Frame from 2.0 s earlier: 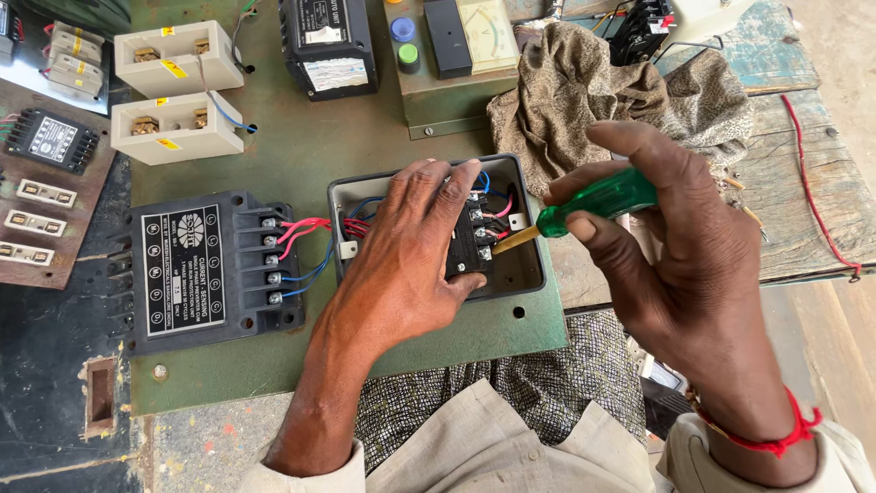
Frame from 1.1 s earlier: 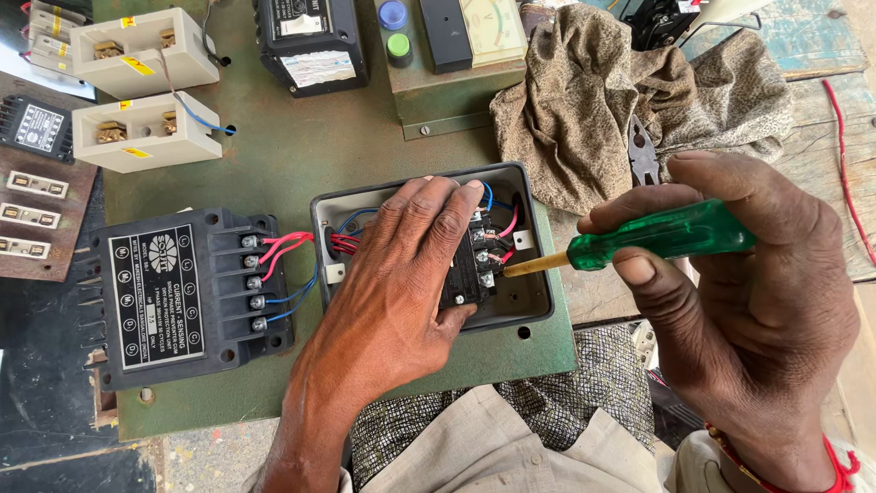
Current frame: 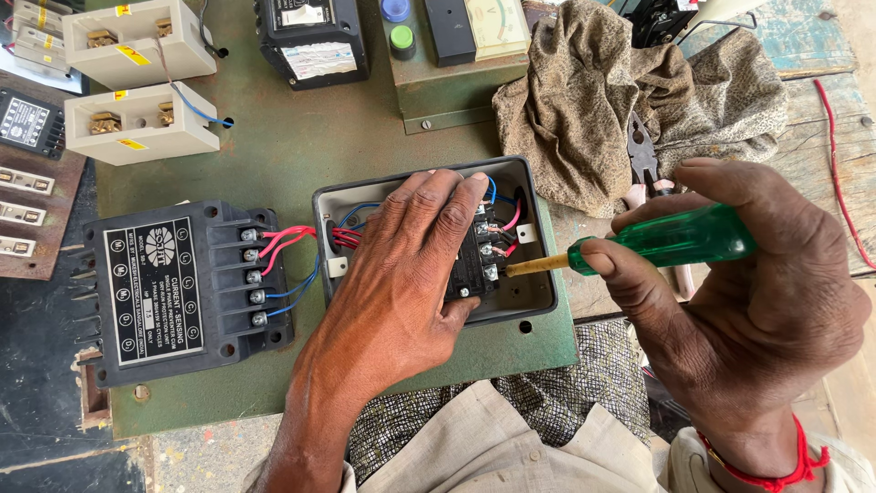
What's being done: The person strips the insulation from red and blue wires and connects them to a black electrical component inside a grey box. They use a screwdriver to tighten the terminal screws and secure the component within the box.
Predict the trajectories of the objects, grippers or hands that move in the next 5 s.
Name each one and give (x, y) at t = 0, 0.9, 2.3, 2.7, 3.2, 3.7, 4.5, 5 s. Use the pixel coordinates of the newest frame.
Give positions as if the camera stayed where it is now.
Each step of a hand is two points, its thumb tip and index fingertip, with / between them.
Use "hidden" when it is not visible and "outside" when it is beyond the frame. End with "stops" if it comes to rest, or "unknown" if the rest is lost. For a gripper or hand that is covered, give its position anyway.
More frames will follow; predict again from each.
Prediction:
green-handled screwdriver: (632, 246) (643, 248) (581, 239) (588, 237) (608, 229) (591, 234) (585, 232) (592, 230)
left hand: (474, 308)/(476, 173) (472, 310)/(475, 174) (454, 304)/(447, 184) stops
right hand: (598, 251)/(705, 180) (623, 247)/(723, 188) (593, 268)/(650, 162) (595, 256)/(650, 156) (591, 237)/(654, 152) (571, 252)/(630, 142) (564, 236)/(643, 138) (583, 256)/(661, 154)

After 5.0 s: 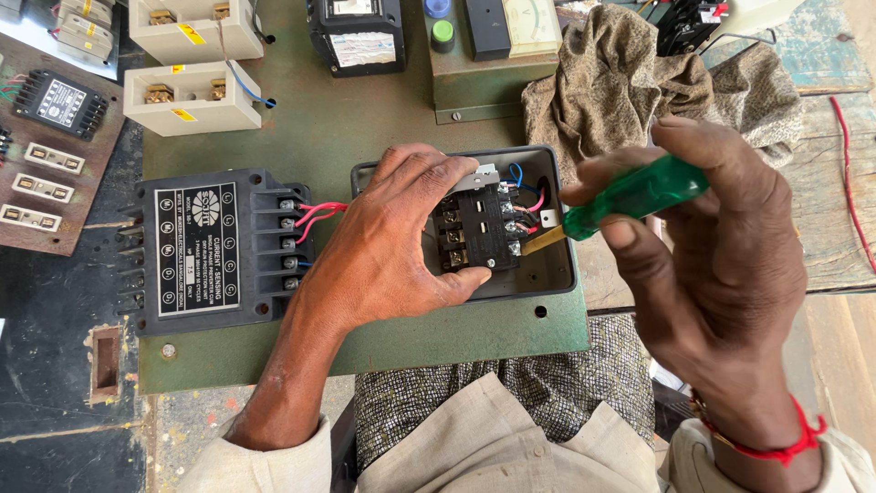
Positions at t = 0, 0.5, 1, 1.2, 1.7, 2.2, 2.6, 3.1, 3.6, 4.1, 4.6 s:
green-handled screwdriver: (612, 203) (620, 212) (603, 211) (604, 221) (614, 214) (618, 211) (618, 219) (618, 226) (618, 224) (630, 216) (617, 209)
left hand: (472, 279)/(468, 164) (471, 280)/(469, 164) (470, 280)/(468, 164) (470, 280)/(470, 164) (469, 279)/(469, 164) (469, 279)/(469, 163) (471, 280)/(472, 163) (476, 282)/(476, 165) (484, 287)/(474, 159) stops
right hand: (602, 227)/(679, 133) (602, 223)/(664, 132) (585, 228)/(646, 128) (581, 221)/(660, 141) (608, 229)/(675, 145) (613, 236)/(680, 136) (575, 236)/(672, 149) (581, 239)/(666, 156) (612, 241)/(678, 151) (636, 236)/(695, 144) (599, 228)/(672, 141)

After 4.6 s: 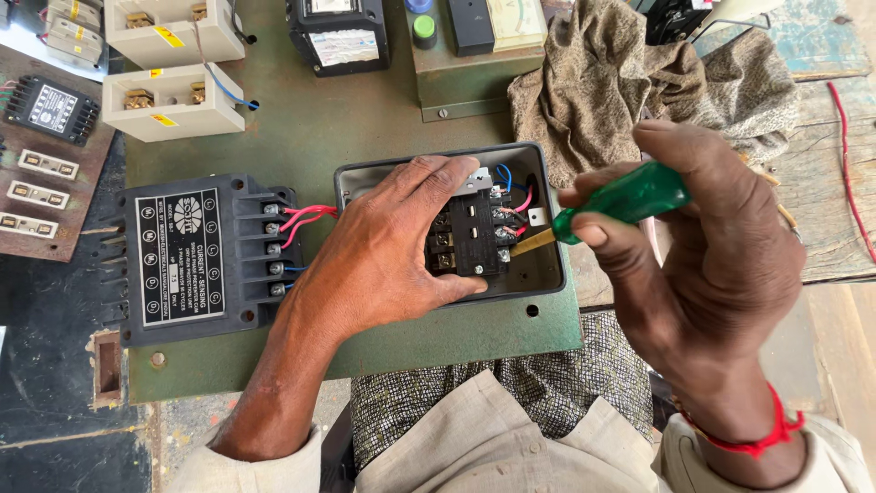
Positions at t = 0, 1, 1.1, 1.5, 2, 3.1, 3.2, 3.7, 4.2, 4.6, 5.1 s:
green-handled screwdriver: (602, 207) (611, 211) (618, 210) (609, 217) (605, 217) (622, 215) (622, 213) (614, 217) (566, 245) (596, 232) (761, 144)
right hand: (585, 227)/(657, 134) (617, 242)/(681, 150) (612, 232)/(684, 146) (582, 227)/(648, 147) (584, 219)/(650, 143) (615, 224)/(666, 136) (612, 224)/(657, 136) (644, 218)/(624, 187) (721, 133)/(673, 239) (751, 108)/(650, 207) outside

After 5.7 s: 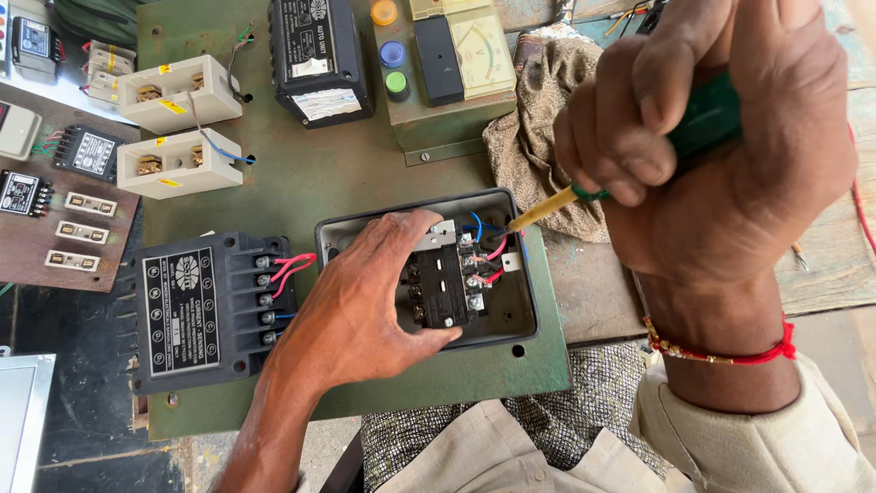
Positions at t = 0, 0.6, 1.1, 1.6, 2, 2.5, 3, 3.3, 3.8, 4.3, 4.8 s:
green-handled screwdriver: (623, 167) (597, 148) (586, 152) (568, 163) (546, 160) (523, 177) (527, 188) (512, 185) (505, 193) (513, 194) (504, 191)
left hand: (448, 337)/(425, 209) (506, 230)/(518, 200) (498, 236)/(511, 205) (491, 242)/(506, 217) (499, 241)/(509, 215) (496, 245)/(502, 215) (497, 240)/(489, 232) (501, 241)/(498, 224) (502, 235)/(489, 226) (502, 233)/(488, 228) (496, 235)/(485, 221)
right hand: (841, 8)/(683, 132) (659, 47)/(593, 185) (653, 73)/(612, 176) (613, 98)/(599, 198) (585, 99)/(564, 185) (504, 205)/(513, 118) (491, 208)/(508, 129) (470, 206)/(504, 107) (500, 214)/(515, 123) (486, 203)/(515, 110) (477, 210)/(506, 109)

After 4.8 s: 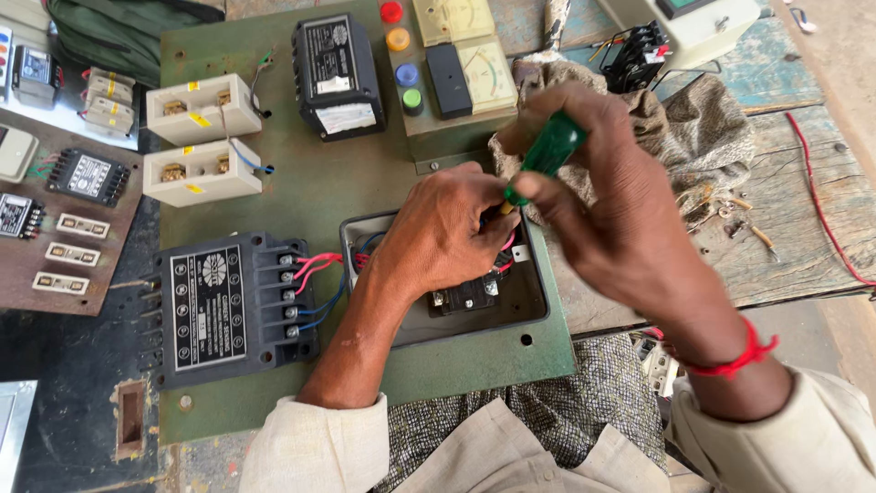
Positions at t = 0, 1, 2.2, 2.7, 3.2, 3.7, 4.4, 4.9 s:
green-handled screwdriver: (535, 168) (539, 167) (536, 157) (538, 174) (516, 184) (521, 227) (345, 338) (348, 340)
left hand: (514, 222)/(504, 210) (514, 220)/(510, 208) (530, 220)/(510, 205) (523, 218)/(518, 207) (518, 218)/(512, 207) (488, 270)/(493, 236) (413, 311)/(407, 297) (422, 311)/(414, 296)
right hand: (512, 185)/(538, 100) (520, 179)/(532, 110) (531, 156)/(538, 130) (574, 75)/(572, 156) (556, 63)/(564, 147) (604, 165)/(558, 204) (329, 284)/(350, 302) (328, 291)/(357, 314)

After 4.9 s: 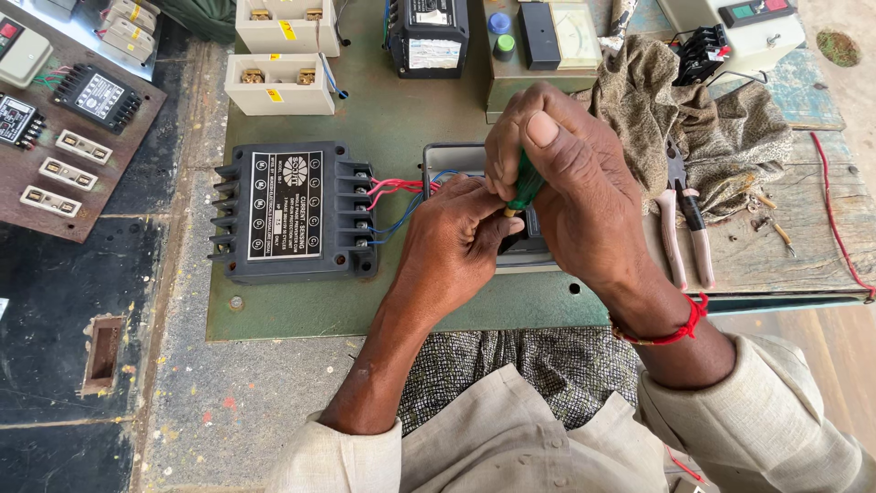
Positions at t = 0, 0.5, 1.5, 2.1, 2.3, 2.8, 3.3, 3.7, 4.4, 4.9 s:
green-handled screwdriver: (524, 185) (532, 168) (540, 173) (537, 172) (545, 168) (536, 195) (551, 186) stops
left hand: (517, 220)/(516, 203) (524, 220)/(520, 199) (525, 216)/(525, 198) (536, 212)/(528, 195) (538, 213)/(534, 189) (518, 214)/(530, 204) (529, 212)/(535, 209) (522, 215)/(524, 205) (518, 216)/(536, 199) (535, 222)/(540, 193)
right hand: (547, 120)/(521, 174) (516, 185)/(517, 110) (535, 189)/(524, 108) (523, 186)/(524, 113) (524, 182)/(524, 115) (517, 126)/(554, 195) (517, 123)/(553, 186) (531, 113)/(536, 173) (531, 115)/(532, 179) (527, 178)/(519, 142)

